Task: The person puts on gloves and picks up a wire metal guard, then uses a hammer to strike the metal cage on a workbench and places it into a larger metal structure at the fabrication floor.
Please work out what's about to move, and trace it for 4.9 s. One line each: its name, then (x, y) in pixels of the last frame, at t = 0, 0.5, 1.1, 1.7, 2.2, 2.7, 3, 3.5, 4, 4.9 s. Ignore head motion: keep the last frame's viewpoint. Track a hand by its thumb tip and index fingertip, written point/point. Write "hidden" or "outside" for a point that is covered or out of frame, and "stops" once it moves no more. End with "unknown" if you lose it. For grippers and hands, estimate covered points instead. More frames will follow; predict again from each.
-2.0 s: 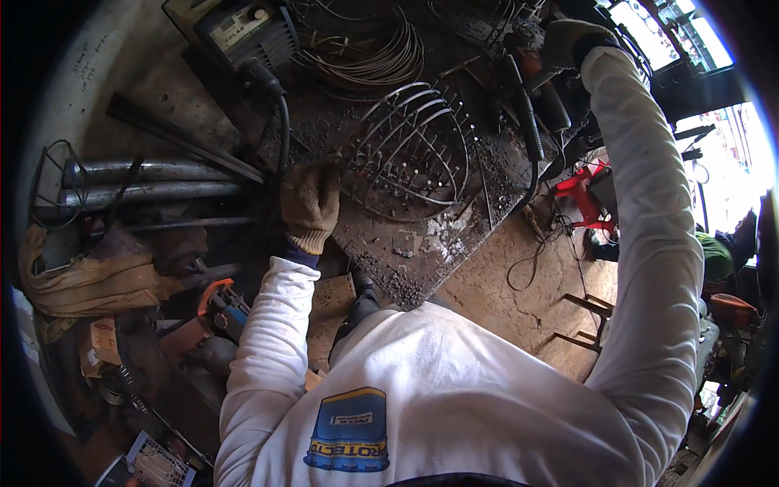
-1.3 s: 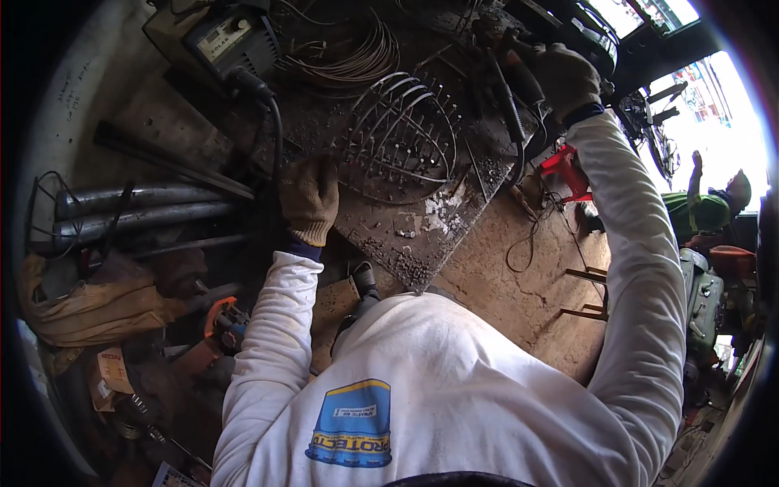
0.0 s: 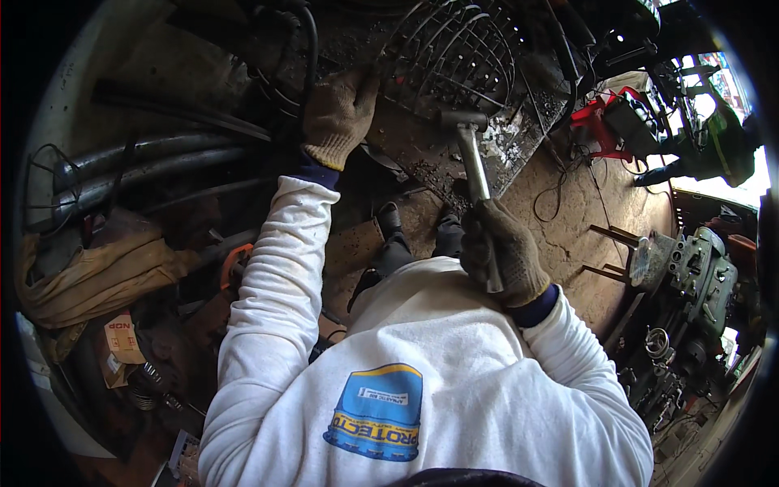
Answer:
metal-handled hammer: (476, 180) (455, 174) (430, 177) (464, 175) (438, 176) (438, 175) (455, 175) (462, 175) (454, 181) (452, 182)
left hand: (377, 75)/(371, 76) (364, 86)/(372, 69) (364, 88)/(370, 71) (374, 83)/(372, 75) (376, 85)/(375, 78) (372, 85)/(370, 76) (373, 86)/(371, 78) (372, 84)/(372, 75) (398, 92)/(391, 80) (373, 83)/(370, 71)
right hand: (489, 208)/(463, 203) (455, 166)/(434, 170) (428, 174)/(417, 185) (468, 163)/(447, 159) (428, 165)/(411, 168) (432, 162)/(414, 168) (454, 161)/(428, 165) (462, 160)/(442, 162) (456, 169)/(434, 175) (448, 157)/(429, 168)

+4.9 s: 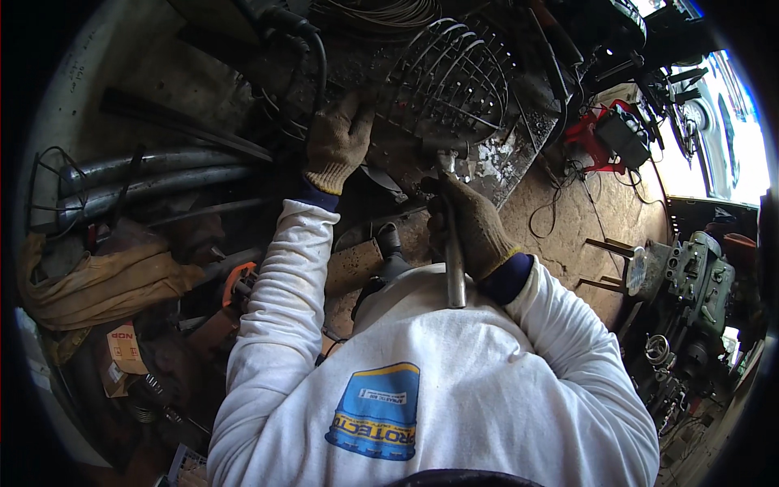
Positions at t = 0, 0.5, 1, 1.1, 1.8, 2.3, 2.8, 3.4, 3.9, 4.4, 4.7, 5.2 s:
metal-handled hammer: (449, 201) (429, 182) (376, 209) (367, 208) (350, 161) (355, 173) (357, 171) (341, 69) (360, 69) (355, 71) (368, 79) (371, 77)
left hand: (375, 108)/(372, 96) (413, 242)/(395, 187) (365, 245)/(347, 230) (353, 245)/(334, 235) (337, 194)/(326, 165) (327, 206)/(324, 172) (326, 206)/(329, 170) (355, 103)/(344, 115) (359, 90)/(343, 81) (353, 92)/(337, 80) (363, 98)/(349, 79) (396, 132)/(366, 81)
right hand: (446, 177)/(427, 189) (419, 184)/(415, 171) (428, 203)/(425, 185) (445, 173)/(446, 152) (436, 150)/(437, 140) (436, 148)/(436, 135) (436, 149)/(435, 134) (437, 146)/(439, 136) (522, 193)/(525, 183) (513, 218)/(513, 209) (516, 225)/(515, 215) (516, 230)/(514, 222)

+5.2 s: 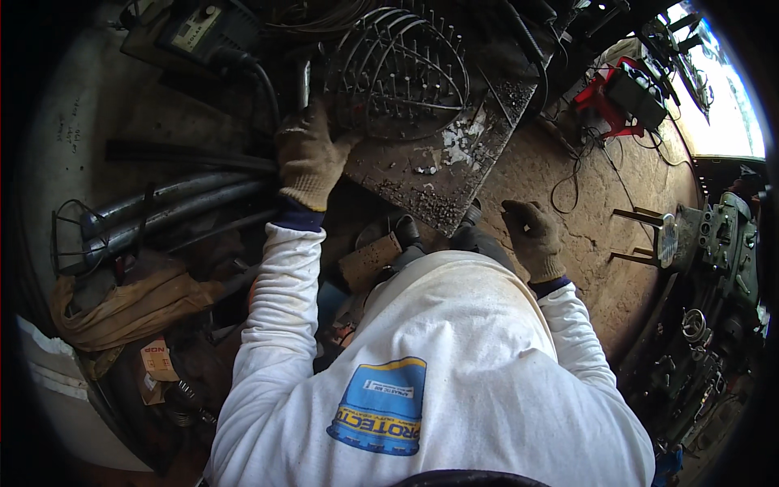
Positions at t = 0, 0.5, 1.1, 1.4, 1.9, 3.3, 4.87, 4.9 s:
left hand: (360, 135)/(318, 93) (321, 129)/(310, 103) (383, 173)/(367, 165) (387, 173)/(376, 166) (392, 173)/(381, 164) (390, 171)/(377, 164) (421, 161)/(408, 155) (423, 162)/(410, 155)
right hand: (509, 214)/(506, 206) (538, 191)/(534, 183) (554, 155)/(549, 149) (552, 156)/(547, 150) (545, 131)/(539, 121) (504, 114)/(485, 102) (539, 125)/(528, 107) (544, 129)/(533, 109)

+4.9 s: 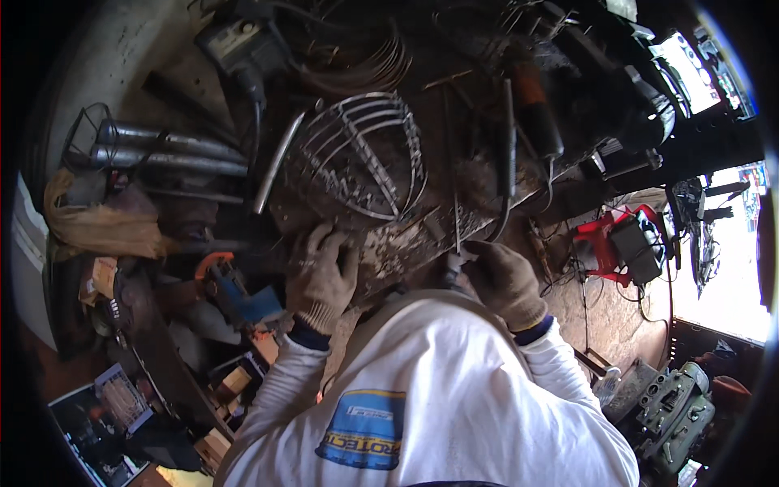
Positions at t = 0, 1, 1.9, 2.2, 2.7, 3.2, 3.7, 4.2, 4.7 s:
left hand: (347, 248)/(339, 238) (358, 237)/(339, 203) (524, 285)/(523, 282) (544, 321)/(541, 311) (474, 284)/(458, 273) (553, 246)/(544, 240) (537, 247)/(527, 239) (630, 301)/(624, 294) (674, 338)/(672, 333)
right hand: (471, 267)/(471, 244) (470, 290)/(471, 271) (536, 333)/(539, 321) (576, 352)/(578, 345) (563, 380)/(560, 378) (622, 337)/(620, 336) (612, 347)/(607, 347) (634, 376)/(630, 376) (647, 376)/(641, 376)

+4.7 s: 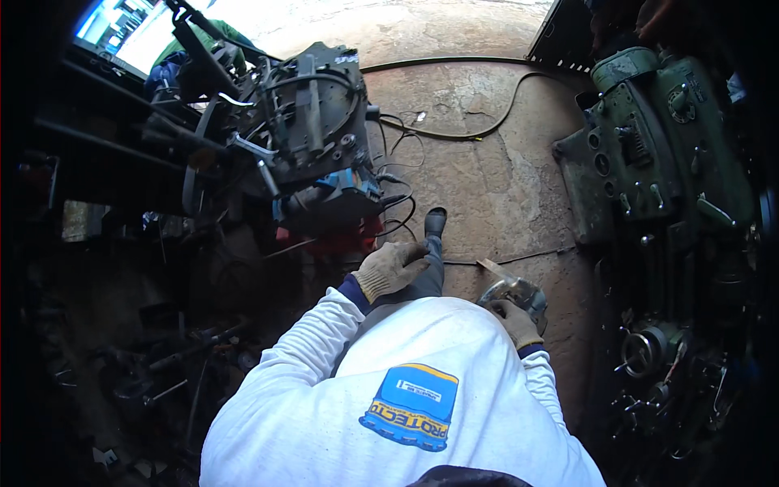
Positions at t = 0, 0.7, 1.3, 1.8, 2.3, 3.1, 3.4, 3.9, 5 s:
left hand: (425, 265)/(423, 253) (428, 49)/(417, 46) (428, 69)/(419, 82) (382, 49)/(377, 59) (362, 50)/(362, 59) (332, 9)/(337, 13) (322, 25)/(325, 27) (292, 21)/(297, 23) (133, 122)/(123, 135)
right hand: (492, 311)/(496, 303) (543, 137)/(542, 143) (507, 35)/(507, 38) outside outside outside/(275, 5) (268, 16)/(270, 12) (223, 68)/(225, 64) (175, 185)/(177, 189)

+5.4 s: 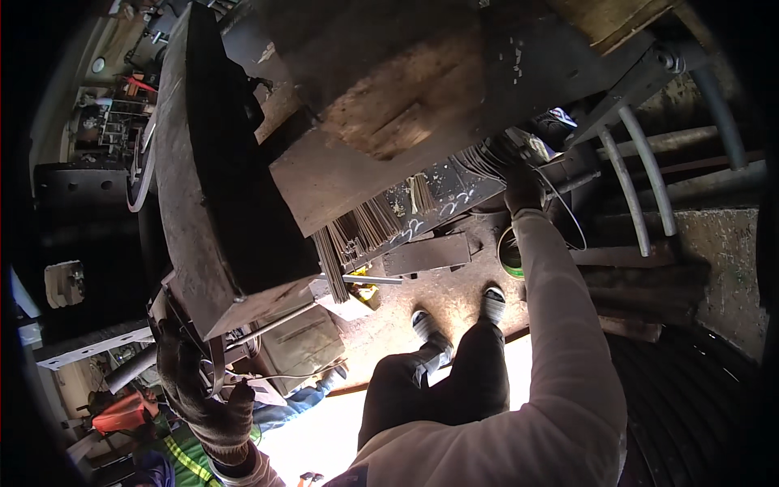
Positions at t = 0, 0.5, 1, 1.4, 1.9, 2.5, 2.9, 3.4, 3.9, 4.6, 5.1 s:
U-shaped bent metal rod: hidden hidden hidden hidden outside outside (288, 451) (272, 425) (267, 397) stops
left hand: (251, 388)/(182, 335) (251, 382)/(190, 334) (254, 372)/(199, 332) (313, 419)/(252, 398) (279, 470)/(274, 452) (210, 475)/(196, 458) (218, 427)/(234, 409) (200, 396)/(219, 373) (190, 373)/(204, 350) (194, 371)/(199, 351) (183, 372)/(199, 350)
right hand: (512, 182)/(513, 166) (499, 177)/(498, 176) (478, 223)/(473, 219) (498, 321)/(489, 314) outside (237, 472)/(215, 445) (306, 408)/(296, 346) (269, 368)/(280, 316) (268, 290)/(283, 287) (264, 292)/(277, 285) (262, 295)/(277, 289)

